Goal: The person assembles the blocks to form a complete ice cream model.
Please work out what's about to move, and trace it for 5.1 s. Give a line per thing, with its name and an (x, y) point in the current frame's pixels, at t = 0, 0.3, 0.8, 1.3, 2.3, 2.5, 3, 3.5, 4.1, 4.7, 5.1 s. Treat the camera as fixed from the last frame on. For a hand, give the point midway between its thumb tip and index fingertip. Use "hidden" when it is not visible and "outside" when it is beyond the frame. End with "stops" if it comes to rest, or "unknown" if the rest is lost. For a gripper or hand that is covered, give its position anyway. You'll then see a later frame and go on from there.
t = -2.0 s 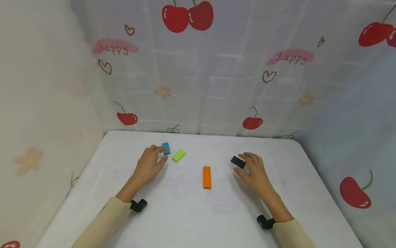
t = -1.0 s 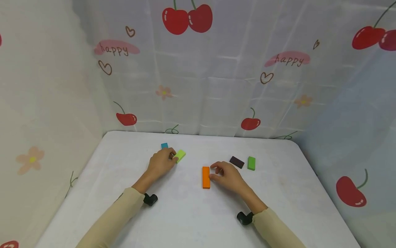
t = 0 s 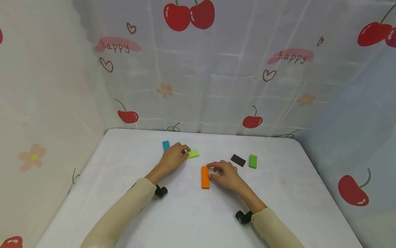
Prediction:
long orange block: (205, 177) (204, 180) (203, 186) (203, 194) stops
pale lime block: (192, 154) (196, 155) (201, 159) (203, 162) (203, 163) (203, 163) (203, 166) (204, 170) (203, 176) stops
left hand: (191, 153) (195, 154) (199, 157) (201, 161) (200, 162) (200, 162) (201, 164) (200, 170) (201, 175) stops
right hand: (209, 172) (208, 175) (207, 180) (207, 187) (210, 161) (210, 162) (211, 164) (210, 169) (211, 175) stops

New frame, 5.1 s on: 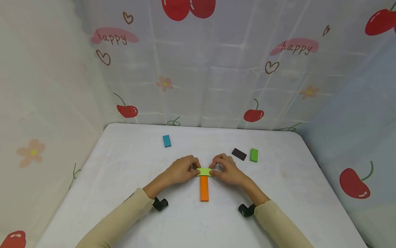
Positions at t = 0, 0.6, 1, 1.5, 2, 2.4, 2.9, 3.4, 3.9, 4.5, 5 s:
blue block: (166, 141) (166, 141) (166, 141) (166, 141) (166, 141) (167, 141) (167, 141) (168, 144) (169, 145) (172, 146) (177, 148)
left hand: (201, 172) (201, 172) (201, 172) (196, 165) (173, 140) (169, 136) (169, 137) (167, 138) (167, 141) (170, 143) (174, 145)
right hand: (212, 172) (212, 173) (212, 172) (212, 171) (210, 170) (206, 182) stops

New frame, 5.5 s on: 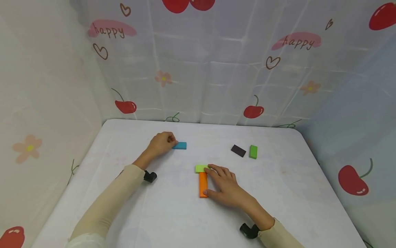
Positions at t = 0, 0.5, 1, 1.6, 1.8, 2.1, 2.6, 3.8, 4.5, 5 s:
blue block: (180, 145) (184, 147) (189, 149) (195, 152) (196, 153) (199, 155) (202, 158) (203, 161) stops
left hand: (177, 143) (182, 144) (187, 147) (193, 149) (194, 150) (197, 152) (200, 155) (201, 159) stops

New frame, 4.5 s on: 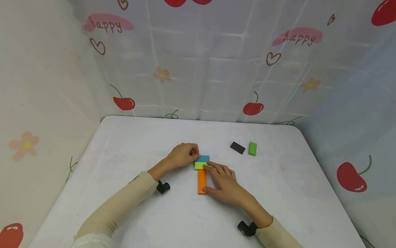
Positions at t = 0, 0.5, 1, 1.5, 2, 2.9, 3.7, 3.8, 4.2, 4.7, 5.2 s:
left hand: (200, 157) (201, 157) (203, 162) (204, 174) stops
right hand: (205, 177) (205, 177) (205, 178) (205, 178) (204, 177) (205, 176) (235, 144) (238, 143) (244, 145) (244, 146) (241, 146)

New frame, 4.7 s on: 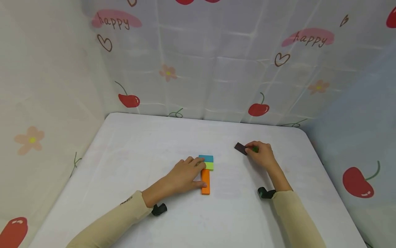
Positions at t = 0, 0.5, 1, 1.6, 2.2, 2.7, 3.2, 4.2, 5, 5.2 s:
dark brown block: (241, 149) (238, 148) (234, 148) (226, 147) (221, 147) (216, 148) (210, 148) (205, 148) (205, 151) (205, 151)
right hand: (248, 147) (245, 147) (240, 146) (232, 145) (226, 145) (221, 146) (216, 146) (210, 146) (210, 149) (210, 150)

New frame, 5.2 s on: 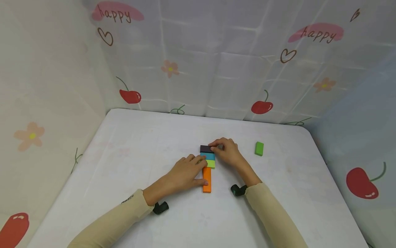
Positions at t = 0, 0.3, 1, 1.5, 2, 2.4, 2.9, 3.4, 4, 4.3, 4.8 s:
right hand: (212, 147) (212, 148) (212, 148) (212, 148) (216, 148) (244, 142) (266, 147) (264, 147) (262, 146) (260, 145) (259, 145)

